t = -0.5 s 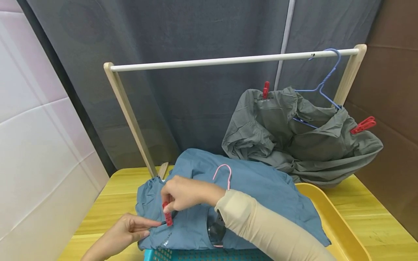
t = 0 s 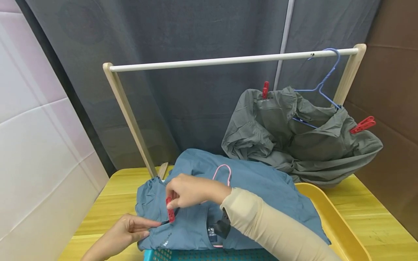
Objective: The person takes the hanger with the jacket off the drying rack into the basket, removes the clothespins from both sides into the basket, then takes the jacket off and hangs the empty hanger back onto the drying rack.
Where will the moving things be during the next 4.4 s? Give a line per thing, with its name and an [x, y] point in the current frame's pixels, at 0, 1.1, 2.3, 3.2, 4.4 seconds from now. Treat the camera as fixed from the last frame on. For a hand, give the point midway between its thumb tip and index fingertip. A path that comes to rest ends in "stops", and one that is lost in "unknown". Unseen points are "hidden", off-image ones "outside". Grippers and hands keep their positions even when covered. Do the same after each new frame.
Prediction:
red clothespin: [170, 211] [182, 201] [201, 192] [214, 191] [236, 188]
blue jacket: [242, 183] [224, 206] [229, 206] stops
right hand: [161, 205] [173, 198] [192, 189] [205, 187] [227, 183]

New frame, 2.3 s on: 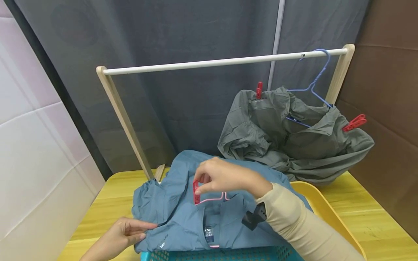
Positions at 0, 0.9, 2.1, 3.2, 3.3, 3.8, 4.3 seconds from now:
red clothespin: [197, 193] [209, 192] [231, 188] [249, 191] [251, 191] [259, 191] [270, 188]
right hand: [188, 190] [200, 188] [222, 183] [241, 185] [243, 185] [250, 185] [262, 182]

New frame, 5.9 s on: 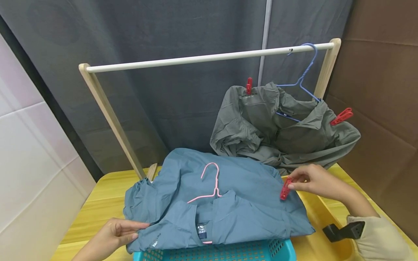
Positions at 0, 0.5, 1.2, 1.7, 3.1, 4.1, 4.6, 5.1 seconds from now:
red clothespin: [286, 189] [292, 192] [304, 197] [306, 200] [299, 201] hidden hidden hidden
right hand: [277, 183] [284, 186] [295, 192] [297, 195] [287, 203] unknown

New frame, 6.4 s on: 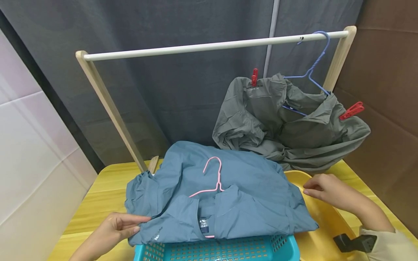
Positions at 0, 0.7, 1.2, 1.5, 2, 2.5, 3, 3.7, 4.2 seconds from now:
blue jacket: [221, 196] [221, 196] [221, 196] [220, 196] [220, 196] [219, 193] [218, 188] [221, 170] [220, 163]
pink hanger: [219, 186] [219, 186] [219, 186] [219, 186] [219, 186] [218, 181] [217, 165] [214, 133] [212, 125]
left hand: [138, 223] [137, 223] [138, 223] [138, 223] [138, 224] [138, 221] [141, 206] [137, 176] [131, 167]
right hand: [293, 191] [276, 194] [265, 206] [263, 210] [264, 210] [263, 200] [265, 183] [264, 151] [259, 144]

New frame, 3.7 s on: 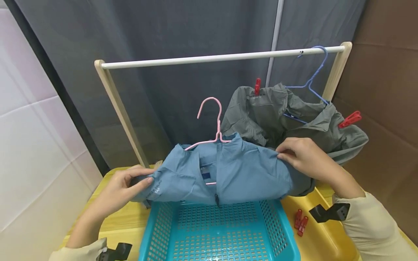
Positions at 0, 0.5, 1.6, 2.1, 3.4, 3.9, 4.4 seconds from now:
pink hanger: [219, 137] [217, 130] [226, 139] [226, 142] [248, 143] [249, 146] [243, 138]
left hand: [146, 176] [141, 167] [148, 170] [147, 170] [124, 171] [123, 176] [129, 180]
right hand: [267, 155] [261, 148] [215, 141] [217, 145] [240, 144] [244, 147] [238, 139]

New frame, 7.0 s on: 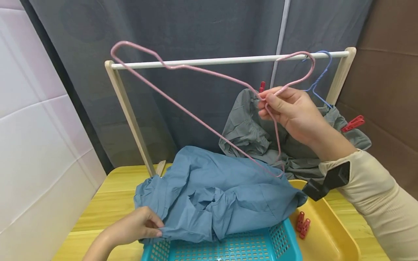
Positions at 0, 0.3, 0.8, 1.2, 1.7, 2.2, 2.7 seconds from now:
pink hanger: [259, 99] [254, 115] [252, 130] [250, 133] [250, 134] [249, 128] [246, 122]
left hand: [154, 234] [154, 230] [150, 221] [147, 196] [137, 164] [126, 146] [121, 135]
right hand: [253, 98] [245, 114] [243, 128] [242, 133] [243, 134] [241, 128] [239, 120]

